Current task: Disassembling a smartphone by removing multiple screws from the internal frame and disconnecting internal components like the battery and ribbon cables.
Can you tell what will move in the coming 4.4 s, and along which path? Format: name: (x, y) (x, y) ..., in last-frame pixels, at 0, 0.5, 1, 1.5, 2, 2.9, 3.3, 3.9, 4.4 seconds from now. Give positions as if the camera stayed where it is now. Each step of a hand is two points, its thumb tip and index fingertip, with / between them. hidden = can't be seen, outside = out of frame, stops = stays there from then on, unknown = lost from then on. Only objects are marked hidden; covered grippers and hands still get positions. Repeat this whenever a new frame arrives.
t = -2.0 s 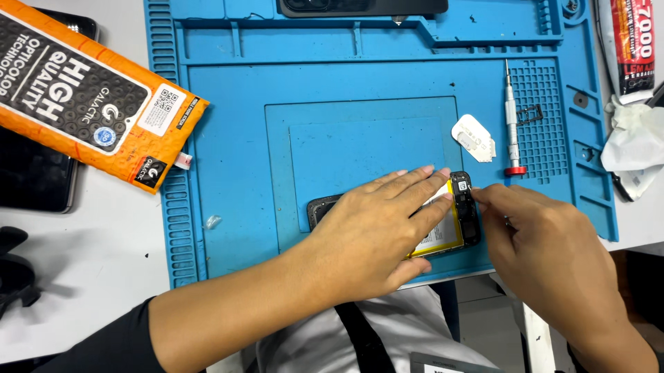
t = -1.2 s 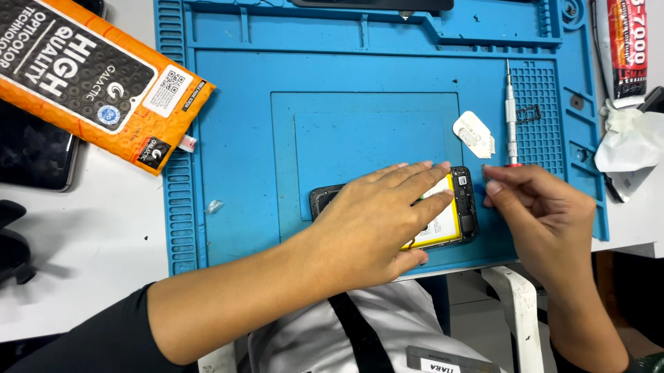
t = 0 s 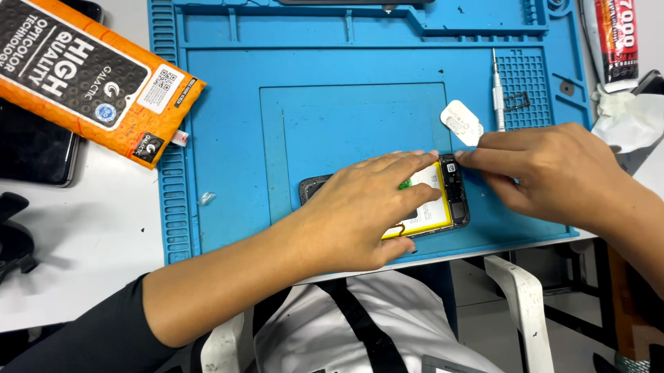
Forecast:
opened smartphone with exposed yellow-edged battery: (388, 202) (389, 200) (390, 200) (392, 200) (388, 200) (393, 200) (392, 201) (395, 198) (409, 215)
metal tweezers: (514, 179) (521, 160) (529, 140) (517, 149) (530, 129) (519, 130) (514, 125) (504, 151) (559, 177)
left hand: (409, 251)/(436, 195) (410, 252)/(434, 195) (410, 250)/(435, 193) (422, 255)/(435, 179) (456, 259)/(427, 169) (441, 240)/(433, 176) (440, 241)/(435, 180) (444, 234)/(440, 171) (495, 180)/(465, 178)
right hand: (487, 163)/(464, 157) (480, 159)/(467, 159) (491, 158)/(463, 159) (474, 159)/(458, 159) (500, 154)/(483, 158) (479, 149)/(473, 157) (485, 153)/(467, 157) (458, 141)/(456, 144) (498, 190)/(525, 168)

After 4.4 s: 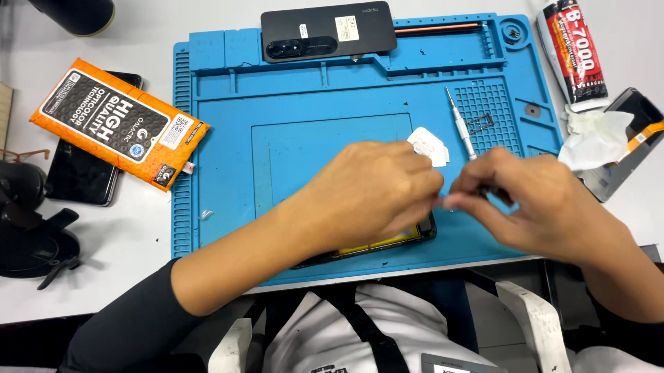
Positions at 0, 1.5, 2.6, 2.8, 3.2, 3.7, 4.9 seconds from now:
opened smartphone with exposed yellow-edged battery: (361, 230) (354, 222) (351, 220) (351, 219) (353, 218) (363, 224) (361, 222)
metal tweezers: (498, 194) (486, 168) (452, 155) (441, 156) (469, 129) (493, 195) (456, 246)
left hand: (434, 198)/(410, 197) (424, 262)/(402, 192) (407, 241)/(401, 191) (407, 242)/(402, 191) (411, 238)/(389, 183) (386, 172)/(394, 179) (384, 175)/(379, 177)
right hand: (447, 208)/(468, 187) (436, 179)/(429, 175) (416, 182)/(408, 182) (407, 173)/(394, 182) (423, 129)/(424, 129) (456, 188)/(452, 186) (428, 240)/(426, 206)

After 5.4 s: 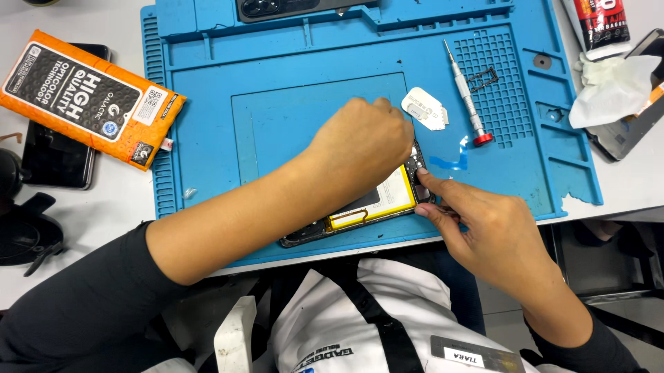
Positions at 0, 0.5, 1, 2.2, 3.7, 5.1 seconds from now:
opened smartphone with exposed yellow-edged battery: (356, 194) (350, 193) (343, 190) (343, 188) (348, 187) (350, 188)
metal tweezers: (453, 213) (452, 212) (465, 179) (507, 188) (479, 191) (444, 226)
left hand: (384, 139)/(386, 145) (319, 145)/(304, 150) (308, 198)/(285, 141) (314, 238)/(283, 163) (342, 237)/(308, 165) (348, 229)/(313, 158)
right hand: (423, 209)/(421, 174) (424, 209)/(420, 174) (453, 186)/(446, 165) (467, 193)/(449, 190) (479, 205)/(433, 193) (442, 220)/(409, 215)

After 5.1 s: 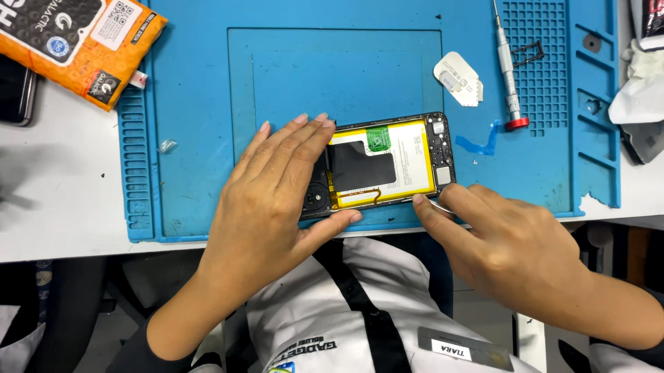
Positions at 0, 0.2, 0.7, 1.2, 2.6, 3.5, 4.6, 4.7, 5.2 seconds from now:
metal tweezers: (462, 220) (456, 218) (447, 210) (514, 157) (481, 165) (489, 186) (518, 186) (519, 178) (529, 165)
left hand: (361, 213)/(331, 126) (360, 213)/(329, 127) (360, 214)/(329, 128) (370, 215)/(395, 155) (410, 194)/(400, 194) (421, 177)/(424, 202) (328, 222)/(316, 229) (277, 209)/(267, 232) (343, 221)/(300, 124)
right hand: (459, 212)/(426, 203) (448, 216)/(420, 206) (446, 209)/(414, 205) (471, 156)/(468, 141) (445, 207)/(417, 139) (455, 194)/(443, 166) (480, 188)/(457, 176) (477, 195)/(459, 180) (481, 184)/(470, 182)

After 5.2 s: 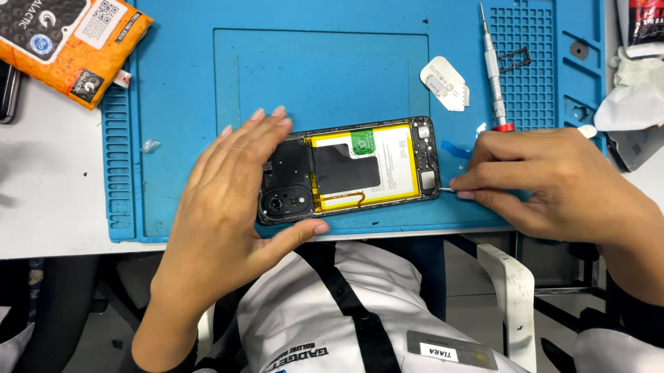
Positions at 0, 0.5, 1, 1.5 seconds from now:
metal tweezers: (518, 172) (520, 158) (515, 154) (497, 164)
left hand: (330, 226)/(287, 127) (363, 221)/(319, 122) (365, 218)/(320, 123) (364, 212)/(325, 125)
right hand: (471, 190)/(459, 187) (491, 175)/(462, 192) (457, 193)/(464, 202) (459, 194)/(446, 199)

